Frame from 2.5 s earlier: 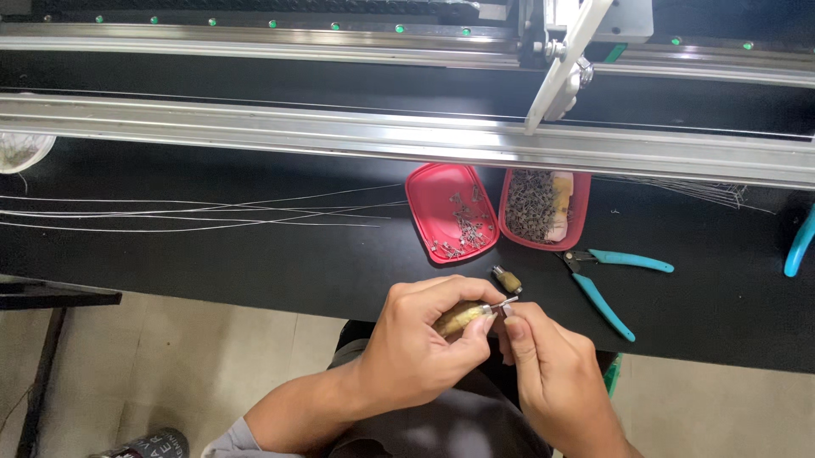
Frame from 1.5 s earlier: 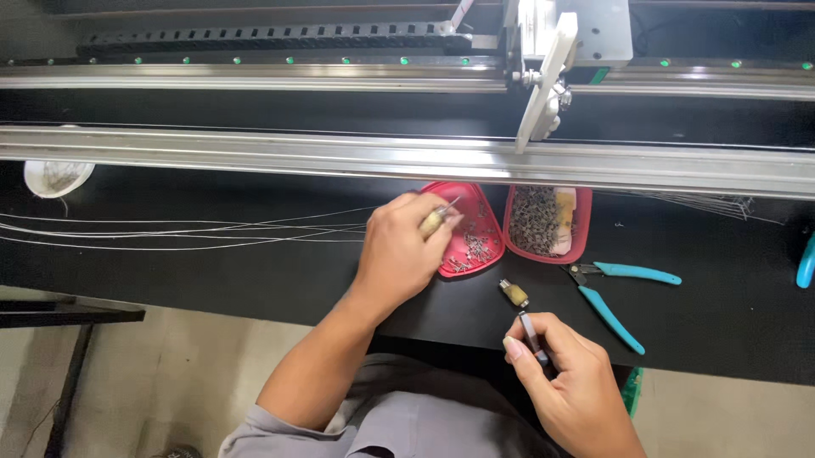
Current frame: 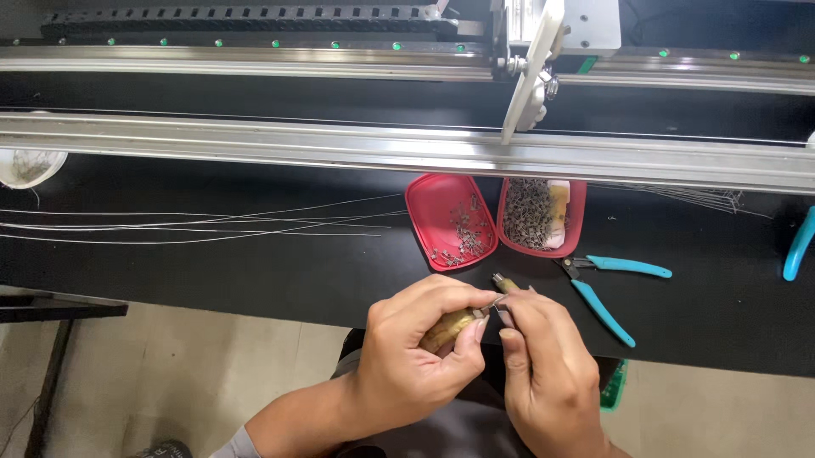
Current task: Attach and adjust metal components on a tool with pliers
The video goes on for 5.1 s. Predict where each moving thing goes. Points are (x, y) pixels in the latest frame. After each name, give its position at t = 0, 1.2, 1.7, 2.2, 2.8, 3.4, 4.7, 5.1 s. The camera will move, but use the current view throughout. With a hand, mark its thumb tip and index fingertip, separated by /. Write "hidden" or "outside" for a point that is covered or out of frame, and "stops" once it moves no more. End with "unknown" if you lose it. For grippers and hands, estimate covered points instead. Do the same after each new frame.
wooden-handled tool with metal pin: (456, 326) (455, 323) (463, 328) (463, 324) (452, 211) (455, 291) hidden (459, 319)
black-handled flat-nose pliers: (508, 322) (499, 326) (503, 327) (509, 320) (541, 340) (535, 348) (574, 314) (520, 321)
left hand: (475, 319)/(489, 297) (474, 322)/(487, 303) (479, 330)/(493, 311) (480, 328)/(496, 307) (444, 221)/(435, 225) (477, 299)/(482, 296) (489, 325)/(521, 302) (481, 317)/(494, 301)
right hand: (514, 333)/(503, 304) (505, 335)/(489, 326) (509, 338)/(494, 341) (513, 331)/(502, 350) (530, 355)/(510, 331) (511, 317)/(505, 301) (527, 312)/(540, 303) (523, 338)/(505, 311)

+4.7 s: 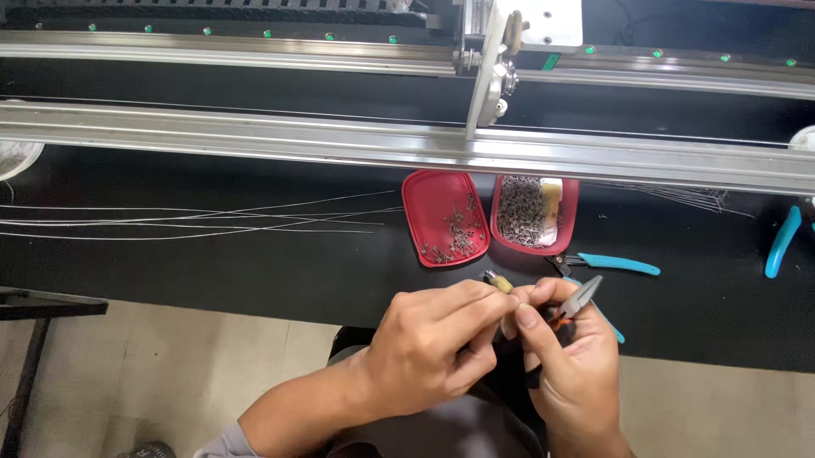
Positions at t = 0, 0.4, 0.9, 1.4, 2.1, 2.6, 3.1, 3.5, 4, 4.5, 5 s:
wooden-handled tool with metal pin: hidden (455, 317) (458, 317) (464, 319) (460, 238) (459, 201) (415, 211) (423, 234) (437, 229) (447, 289) (455, 324)
black-handled flat-nose pliers: (567, 312) (514, 319) (500, 320) (508, 322) (543, 321) (530, 323) (518, 316) (588, 292) (552, 310) (527, 289) (575, 321)
left hand: (484, 322)/(517, 299) (476, 315)/(489, 299) (476, 316)/(490, 297) (478, 325)/(494, 302) (479, 239)/(500, 192) (448, 212)/(445, 218) (442, 209)/(444, 206) (456, 237)/(457, 229) (438, 239)/(436, 238) (487, 292)/(494, 282) (488, 323)/(508, 298)
right hand: (521, 310)/(533, 301) (517, 335)/(499, 309) (509, 333)/(492, 320) (514, 336)/(493, 326) (552, 326)/(521, 330) (536, 330)/(510, 332) (520, 325)/(500, 327) (541, 284)/(540, 278) (513, 303)/(511, 299) (508, 292)/(484, 286) (528, 304)/(523, 301)

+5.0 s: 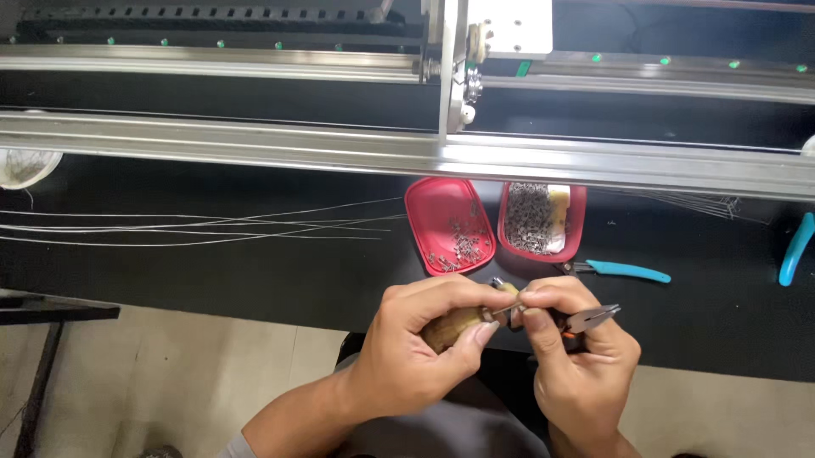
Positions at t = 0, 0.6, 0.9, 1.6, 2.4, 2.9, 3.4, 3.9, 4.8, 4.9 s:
wooden-handled tool with metal pin: (458, 326) (452, 324) (459, 334) (466, 331) (461, 333) (500, 316) (464, 333) (470, 335) (446, 213) (437, 224)
black-handled flat-nose pliers: (579, 323) (530, 331) (505, 332) (502, 334) (515, 331) (512, 328) (501, 331) (506, 333) (533, 326) (531, 327)
left hand: (491, 325)/(511, 300) (472, 321)/(490, 301) (478, 330)/(493, 309) (476, 331)/(486, 309) (480, 333)/(495, 310) (483, 325)/(501, 309) (480, 328)/(492, 316) (486, 337)/(499, 317) (448, 233)/(452, 203) (436, 237)/(432, 226)
right hand: (532, 306)/(527, 304) (512, 352)/(510, 296) (511, 344)/(494, 324) (509, 347)/(492, 333) (522, 340)/(502, 333) (520, 342)/(502, 350) (508, 344)/(493, 339) (511, 343)/(504, 362) (535, 335)/(517, 349) (530, 336)/(515, 348)

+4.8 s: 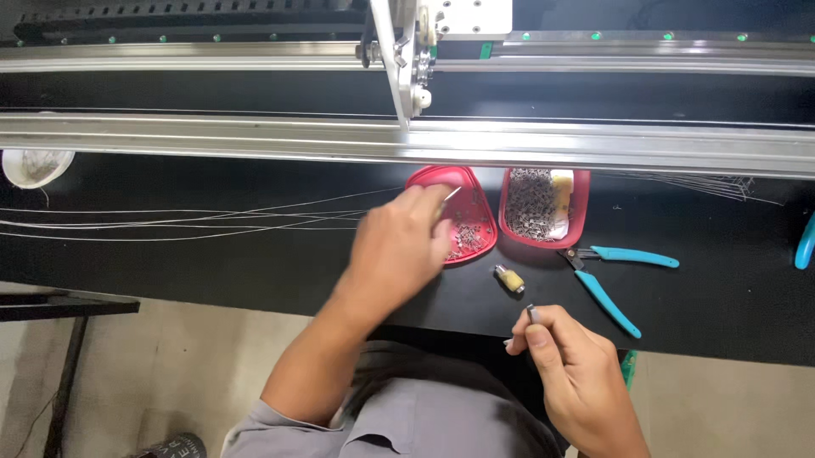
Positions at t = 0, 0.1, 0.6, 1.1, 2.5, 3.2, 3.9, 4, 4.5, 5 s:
wooden-handled tool with metal pin: (443, 205) (436, 217) (438, 217) (438, 208) (455, 340) (458, 329) (455, 327) (480, 318) (488, 330) (472, 328)
black-handled flat-nose pliers: (532, 318) (530, 319) (527, 325) (523, 328) (565, 341) (550, 321) (496, 316) (498, 313) (520, 322) (516, 322)
left hand: (446, 226)/(450, 195) (435, 229)/(431, 219) (437, 227)/(430, 221) (434, 219)/(423, 224) (481, 342)/(500, 322) (478, 329)/(494, 316) (474, 322)/(489, 305) (477, 317)/(493, 301) (505, 321)/(514, 303) (490, 326)/(506, 306)
right hand: (533, 327)/(516, 341) (529, 328)/(514, 341) (512, 330)/(516, 345) (501, 333)/(507, 341) (524, 324)/(522, 319) (500, 333)/(513, 289) (504, 334)/(489, 306) (507, 329)/(488, 310) (532, 337)/(508, 315) (529, 336)/(504, 323)

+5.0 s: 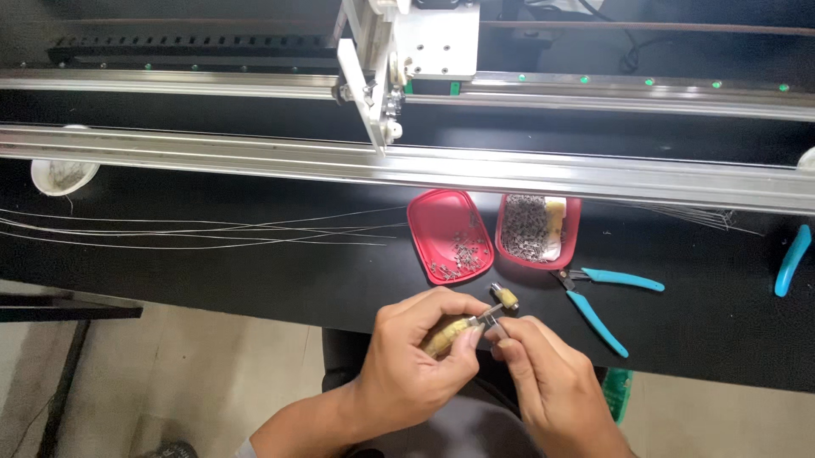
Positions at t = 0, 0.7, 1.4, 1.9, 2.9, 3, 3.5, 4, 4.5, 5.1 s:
wooden-handled tool with metal pin: (453, 335) (495, 330) (450, 350) (459, 355) (471, 230) (446, 227) (461, 224) (431, 220) (443, 277) (465, 356)
black-handled flat-nose pliers: (499, 332) (507, 340) (494, 344) (498, 348) (552, 354) (554, 352) (546, 350) (544, 348) (552, 333) (574, 333)
left hand: (470, 333)/(485, 315) (478, 342)/(495, 322) (469, 342)/(481, 327) (476, 353)/(489, 334) (494, 230)/(491, 201) (474, 233)/(471, 216) (456, 232)/(451, 226) (442, 220)/(446, 216) (480, 289)/(471, 277) (492, 360)/(510, 300)
right hand: (510, 346)/(488, 333) (513, 350)/(499, 363) (500, 355)/(486, 352) (504, 361)/(492, 359) (546, 376)/(516, 325) (547, 373)/(517, 327) (542, 371)/(510, 329) (536, 366)/(509, 328) (527, 342)/(511, 315) (537, 331)/(532, 327)

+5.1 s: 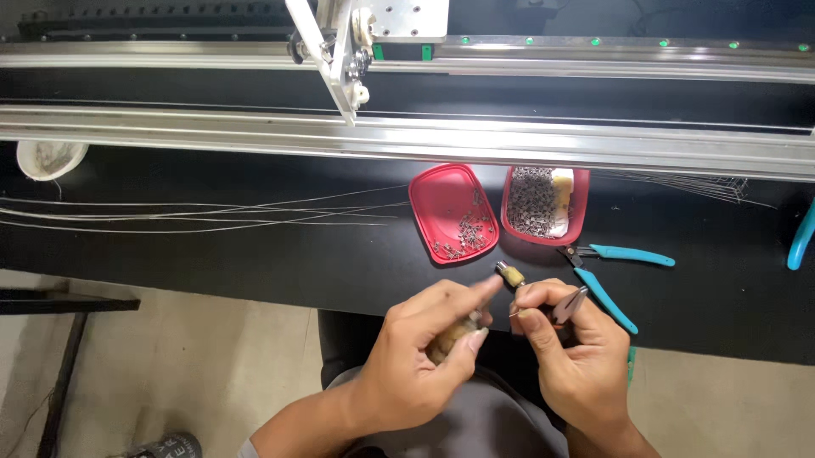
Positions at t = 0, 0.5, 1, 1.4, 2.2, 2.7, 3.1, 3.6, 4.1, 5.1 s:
wooden-handled tool with metal pin: (455, 336) (459, 343) (464, 338) (450, 327) (451, 329) (450, 330) (449, 332) (491, 305) (443, 330) (448, 331)
black-handled flat-nose pliers: (563, 313) (565, 324) (561, 322) (511, 324) (505, 324) (492, 325) (499, 326) (501, 319) (486, 320) (492, 324)
left hand: (482, 340)/(499, 280) (487, 343)/(506, 324) (488, 339)/(505, 315) (470, 324)/(487, 306) (466, 323)/(477, 300) (464, 325)/(480, 312) (467, 332)/(482, 312) (476, 326)/(489, 301) (461, 324)/(474, 307) (468, 334)/(482, 314)
right hand: (526, 311)/(522, 308) (529, 322)/(519, 319) (521, 325)/(523, 303) (516, 337)/(495, 314) (509, 338)/(491, 331) (498, 335)/(485, 331) (505, 334)/(487, 332) (508, 328)/(499, 347) (493, 331)/(477, 327) (499, 331)/(485, 345)

